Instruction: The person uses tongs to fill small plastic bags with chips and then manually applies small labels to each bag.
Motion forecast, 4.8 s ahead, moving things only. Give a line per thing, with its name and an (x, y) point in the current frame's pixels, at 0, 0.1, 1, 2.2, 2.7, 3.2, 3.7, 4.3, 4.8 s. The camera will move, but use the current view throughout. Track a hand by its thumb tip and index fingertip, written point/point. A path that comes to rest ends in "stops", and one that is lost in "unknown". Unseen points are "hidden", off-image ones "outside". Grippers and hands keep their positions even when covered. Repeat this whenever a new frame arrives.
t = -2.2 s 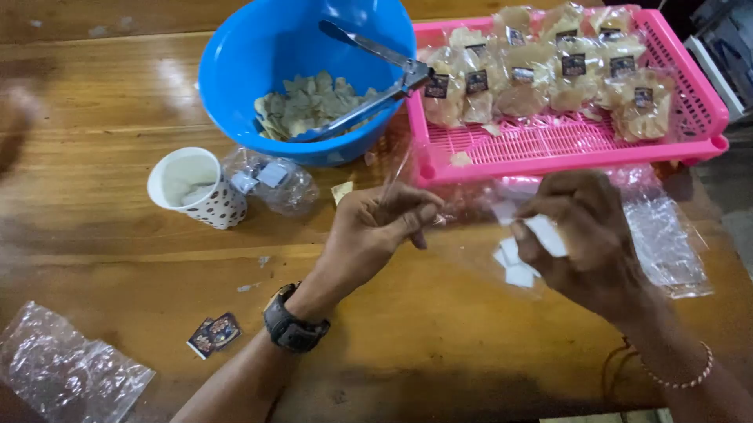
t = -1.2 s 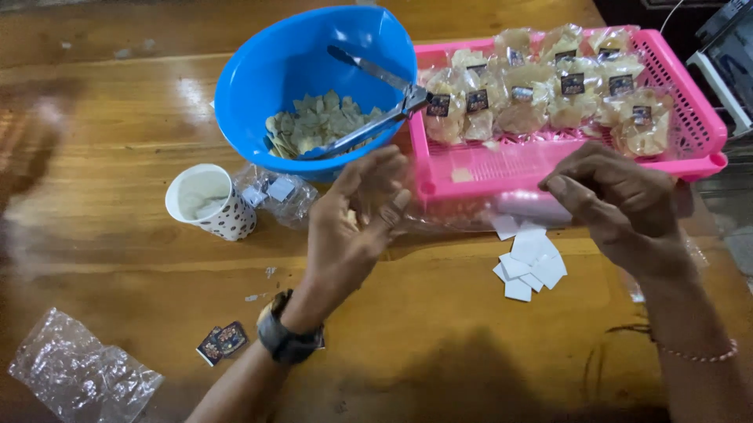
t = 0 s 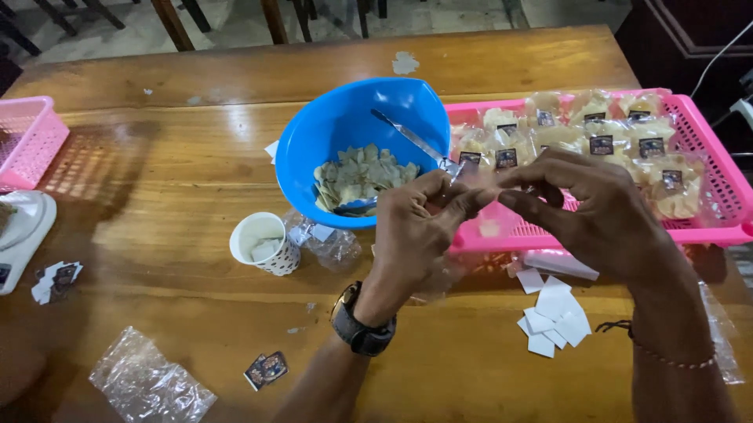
small clear plastic bag: (453, 244) (457, 253) (452, 234) (446, 222) (439, 225) (442, 233) stops
left hand: (488, 201)/(477, 204) (480, 196)/(460, 218) (482, 199)/(462, 206) (459, 180)/(453, 185) (462, 192)/(453, 189) (458, 189)/(464, 188) (453, 187)/(467, 181) (452, 195)/(456, 182) (452, 188)/(451, 179)
right hand: (508, 208)/(499, 181) (506, 207)/(499, 190) (494, 206)/(488, 172) (487, 187)/(486, 143) (479, 187)/(475, 171) (483, 195)/(485, 179) (472, 205)/(470, 167) (480, 215)/(482, 201) (486, 200)/(486, 188)

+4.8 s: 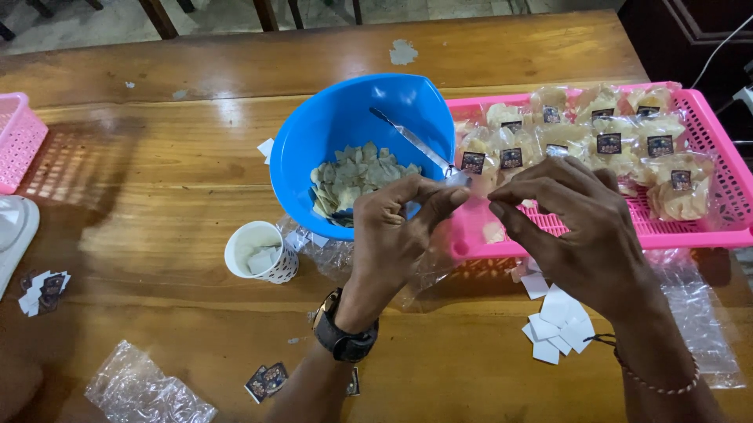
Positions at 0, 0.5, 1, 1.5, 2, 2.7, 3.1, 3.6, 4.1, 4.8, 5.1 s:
small clear plastic bag: (445, 247) (446, 246) (449, 244) (467, 233) (495, 243) (521, 239) (518, 254) (482, 279) (485, 274) (488, 264) (486, 264)
left hand: (461, 202)/(461, 193) (456, 199)/(456, 194) (476, 217)/(473, 205) (466, 208)/(461, 212) (472, 213)/(478, 217) (506, 238)/(502, 239) (495, 240)/(493, 264) (504, 241)/(481, 246) (506, 230)/(484, 236) (506, 228)/(486, 230) (502, 224)/(483, 229)
right hand: (496, 213)/(496, 200) (505, 208)/(509, 194) (485, 225)/(483, 197) (485, 216)/(489, 190) (512, 238)/(489, 202) (531, 237)/(515, 220) (524, 243)/(520, 233) (528, 235)/(514, 220) (535, 199)/(527, 196) (526, 238)/(513, 220) (525, 227)/(515, 213)

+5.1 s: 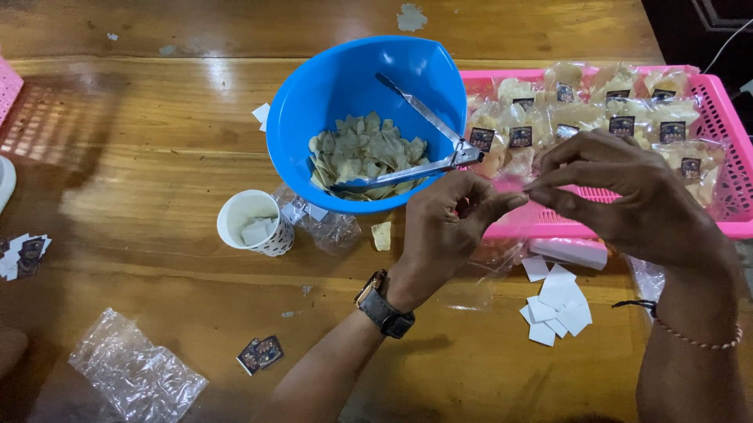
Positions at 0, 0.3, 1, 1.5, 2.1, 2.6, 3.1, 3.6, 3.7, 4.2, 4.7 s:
small clear plastic bag: (494, 244) (500, 240) (497, 250) (528, 286) (506, 266) (515, 256) (471, 280) (529, 207) (527, 204) (522, 216) (540, 198)
left hand: (516, 203)/(494, 208) (492, 187)/(505, 196) (509, 201)/(526, 173) (532, 244)/(547, 205) (521, 221)/(532, 193) (496, 193)/(497, 191) (502, 207)/(508, 205) (512, 243)/(505, 144) (500, 225)/(503, 195) (486, 215)/(494, 204) (495, 223)/(498, 204)
right hand: (537, 208)/(527, 192) (549, 191)/(542, 175) (540, 201)/(532, 189) (578, 225)/(558, 194) (540, 215)/(526, 201) (552, 191)/(550, 187) (532, 292)/(505, 247) (557, 222)/(549, 218) (556, 216)/(551, 213) (564, 206)/(549, 198) (612, 156)/(587, 170)

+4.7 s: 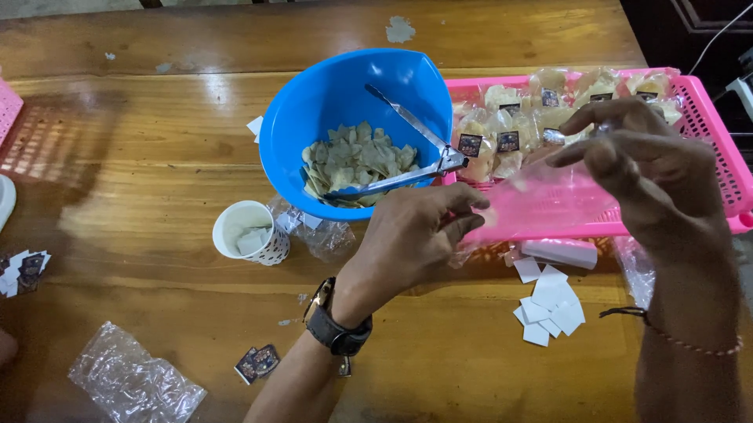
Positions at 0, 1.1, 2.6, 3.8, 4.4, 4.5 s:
small clear plastic bag: (524, 200) (552, 199) (509, 237) (382, 265) (433, 272) (434, 271)
metal tongs: (407, 148) (407, 148) (407, 148) (389, 154) (414, 144) (415, 141)
left hand: (482, 225)/(485, 207) (487, 257)/(503, 211) (516, 272)/(542, 216) (398, 310)/(408, 258) (434, 311)/(452, 266) (434, 311)/(453, 264)
right hand: (588, 157)/(568, 171) (612, 163)/(619, 160) (538, 260)/(540, 248) (381, 194)/(421, 136) (426, 168)/(421, 123) (433, 165)/(425, 119)

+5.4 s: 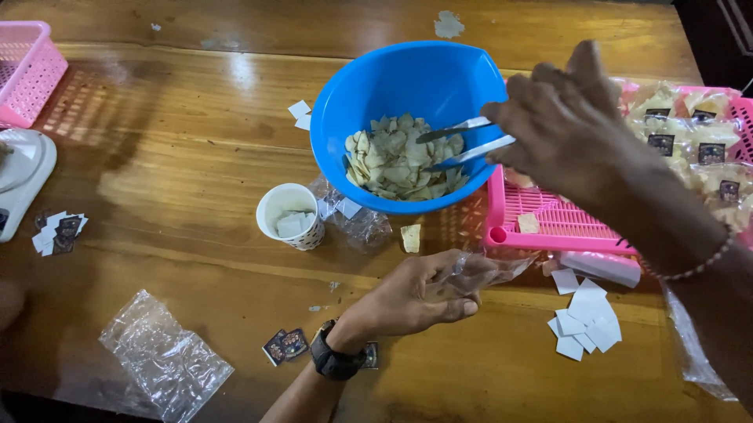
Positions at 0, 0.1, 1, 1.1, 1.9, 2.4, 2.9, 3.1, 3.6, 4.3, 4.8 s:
small clear plastic bag: (476, 273) (474, 269) (460, 258) (459, 257) (459, 260) (454, 260) (453, 251) (453, 254) (455, 255) (452, 248) (452, 246)
metal tongs: (482, 137) (476, 141) (487, 121) (485, 120) (488, 106) (479, 124) (505, 110) (484, 128) (480, 119) (503, 116) (484, 129)
left hand: (478, 309)/(497, 269) (479, 307)/(500, 268) (471, 293)/(485, 260) (469, 294)/(481, 259) (468, 295)/(482, 261) (465, 292)/(479, 261) (467, 284)/(476, 257) (468, 287)/(478, 254) (469, 288)/(478, 258) (466, 282)/(475, 251) (464, 282)/(473, 252)
right hand: (508, 166)/(492, 111) (492, 158)/(485, 118) (497, 147)/(494, 100) (495, 139)/(493, 100) (487, 117)/(524, 111) (469, 130)/(503, 121) (503, 122)/(509, 114) (481, 136)/(484, 114) (484, 123)/(487, 99) (508, 124)/(515, 103) (479, 141)/(482, 114)

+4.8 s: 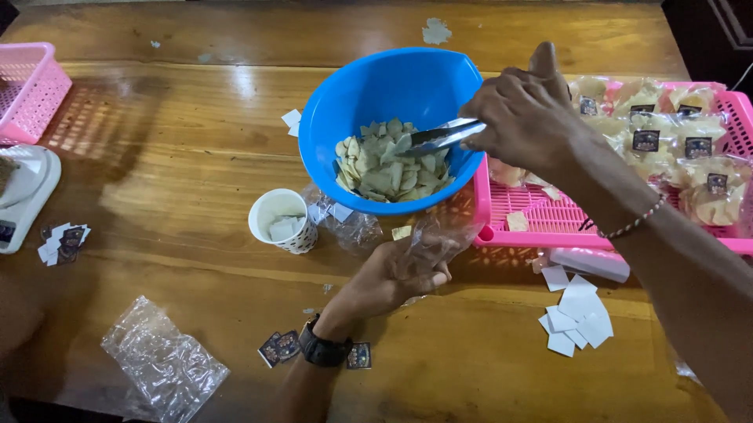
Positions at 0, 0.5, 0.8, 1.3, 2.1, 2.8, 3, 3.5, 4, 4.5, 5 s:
small clear plastic bag: (435, 244) (435, 244) (431, 238) (431, 240) (422, 242) (429, 238) (432, 243) (433, 238) (435, 227) (438, 226) (435, 240)
metal tongs: (464, 130) (460, 134) (477, 111) (466, 136) (513, 109) (616, 165) (594, 181) (546, 192) (565, 193) (570, 198) (537, 115)
pale chip: hidden hidden (398, 130) (391, 164) (399, 139) (463, 206) (453, 227) (431, 242) (428, 226) hidden hidden
left hand: (447, 280)/(456, 250) (447, 278)/(453, 250) (442, 272)/(451, 246) (445, 270)/(455, 251) (441, 265)/(451, 241) (442, 270)/(451, 245) (447, 271)/(464, 237) (452, 268)/(469, 243) (453, 251)/(461, 220) (455, 260)/(464, 229) (458, 275)/(470, 240)
right hand: (460, 142)/(464, 117) (458, 145)/(461, 119) (485, 124)/(490, 101) (474, 153)/(469, 115) (535, 124)/(526, 95) (663, 180)/(620, 153) (633, 197)/(581, 159) (563, 207)/(520, 172) (580, 218)/(546, 157) (584, 226)/(547, 159) (519, 140)/(526, 98)

